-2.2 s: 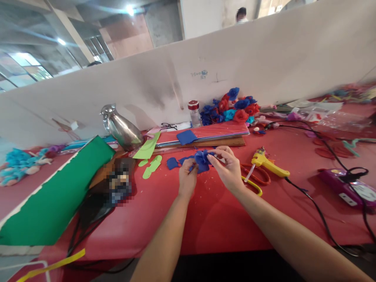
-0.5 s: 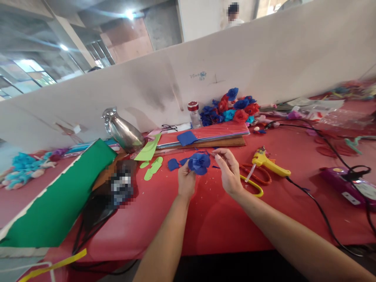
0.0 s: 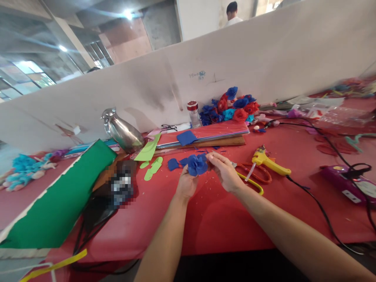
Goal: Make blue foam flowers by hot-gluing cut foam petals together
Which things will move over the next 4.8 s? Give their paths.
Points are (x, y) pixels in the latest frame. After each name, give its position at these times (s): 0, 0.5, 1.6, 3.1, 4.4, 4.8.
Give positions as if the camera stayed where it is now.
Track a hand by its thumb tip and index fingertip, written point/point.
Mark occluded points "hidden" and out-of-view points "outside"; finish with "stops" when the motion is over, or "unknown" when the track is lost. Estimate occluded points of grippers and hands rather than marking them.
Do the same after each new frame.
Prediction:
blue foam flower: (197, 164) (202, 167) (198, 161) (197, 158) (168, 153) (189, 152)
left hand: (201, 166)/(200, 164) (204, 169)/(201, 172) (201, 164)/(199, 161) (200, 162)/(199, 159) (175, 158)/(174, 163) (196, 160)/(193, 161)
right hand: (208, 156)/(206, 164) (208, 157)/(211, 166) (210, 154)/(210, 161) (203, 164)/(201, 165) (214, 152)/(215, 160) (201, 164)/(200, 165)

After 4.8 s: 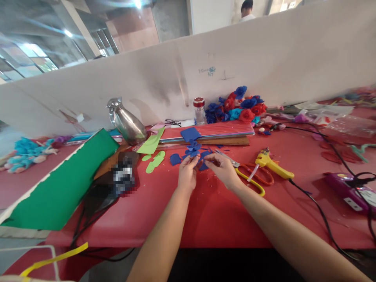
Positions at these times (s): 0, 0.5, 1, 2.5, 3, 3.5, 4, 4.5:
blue foam flower: (193, 148) (185, 149) (173, 152) hidden (180, 149) (185, 151) (195, 155) (204, 158)
yellow hot glue gun: (270, 163) (270, 163) (270, 163) (270, 163) (270, 163) (270, 163) (269, 162) (281, 159)
blue foam petal: hidden hidden (203, 165) (199, 160) (199, 160) (210, 184) stops
left hand: (200, 157)/(196, 157) (191, 155)/(189, 159) (186, 156)/(182, 158) unknown
right hand: (205, 161)/(203, 162) (207, 161)/(205, 164) (206, 170)/(204, 169) (199, 156)/(202, 158) (204, 151)/(202, 158) (213, 158)/(211, 159) (272, 169)/(269, 161) (282, 167)/(281, 156)

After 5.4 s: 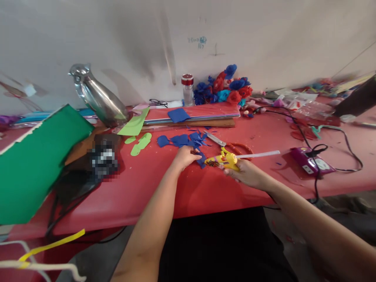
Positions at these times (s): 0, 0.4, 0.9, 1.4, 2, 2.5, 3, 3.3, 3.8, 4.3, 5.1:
blue foam flower: (197, 139) (197, 140) (198, 140) (198, 140) (196, 139) (191, 132) (196, 136) (197, 137) (196, 135) (194, 133) (184, 129)
yellow hot glue gun: (227, 161) (225, 160) (226, 158) (228, 158) (252, 138) stops
blue foam petal: (201, 161) (201, 161) (201, 161) (201, 161) (201, 161) (201, 161) (201, 161) (201, 161) (201, 161) (204, 150) (208, 129)
left hand: (201, 158)/(199, 155) (201, 157)/(200, 155) (201, 160)/(200, 156) (201, 160)/(200, 155) (201, 155)/(198, 152) (201, 147)/(195, 141) (203, 152)/(196, 145) (204, 154)/(197, 147) (203, 148)/(197, 146) (199, 144)/(196, 142) (186, 135)/(187, 139)
right hand: (221, 169)/(218, 166) (219, 168)/(216, 166) (220, 166)/(215, 163) (221, 166)/(213, 159) (245, 145)/(248, 148) unknown

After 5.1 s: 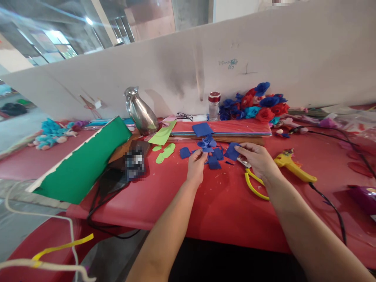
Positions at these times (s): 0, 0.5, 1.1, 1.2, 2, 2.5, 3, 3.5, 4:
blue foam flower: (207, 144) (206, 147) (207, 148) (208, 148) (214, 155) (224, 159) (218, 156) (212, 150) (213, 149)
left hand: (208, 150)/(209, 154) (213, 151)/(212, 149) (214, 153)/(213, 151) (215, 153)/(215, 152) (214, 160)/(217, 159) (220, 162)/(222, 167) (216, 158)/(218, 162) (216, 154)/(214, 151) (217, 155)/(217, 151)

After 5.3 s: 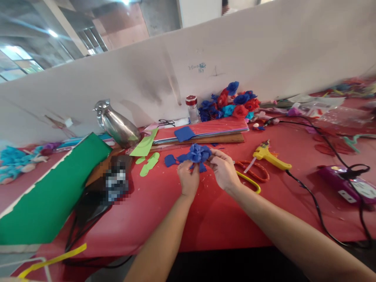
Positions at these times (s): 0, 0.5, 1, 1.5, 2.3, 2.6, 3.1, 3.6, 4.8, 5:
right hand: (209, 159)/(206, 156) (200, 159)/(202, 159) (201, 160)/(202, 158) (200, 159)/(201, 160) (200, 160)/(200, 159) (199, 160)/(200, 159) (199, 160)/(201, 161) (199, 162)/(199, 158) (200, 162)/(200, 163) (200, 162)/(199, 162)

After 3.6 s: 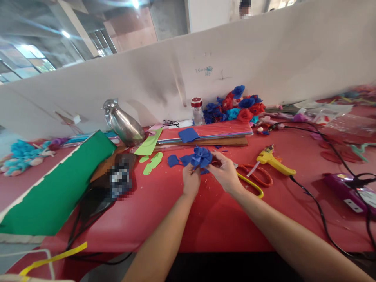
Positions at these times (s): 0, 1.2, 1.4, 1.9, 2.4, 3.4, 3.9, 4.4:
blue foam flower: (201, 157) (204, 158) (204, 158) (204, 157) (192, 153) (195, 150) (197, 149) (194, 152)
left hand: (201, 166)/(206, 161) (202, 169)/(210, 165) (203, 169)/(211, 164) (206, 165)/(209, 162) (200, 160)/(199, 160) (198, 161)/(202, 157) (196, 160)/(199, 158) (195, 159)/(196, 161)

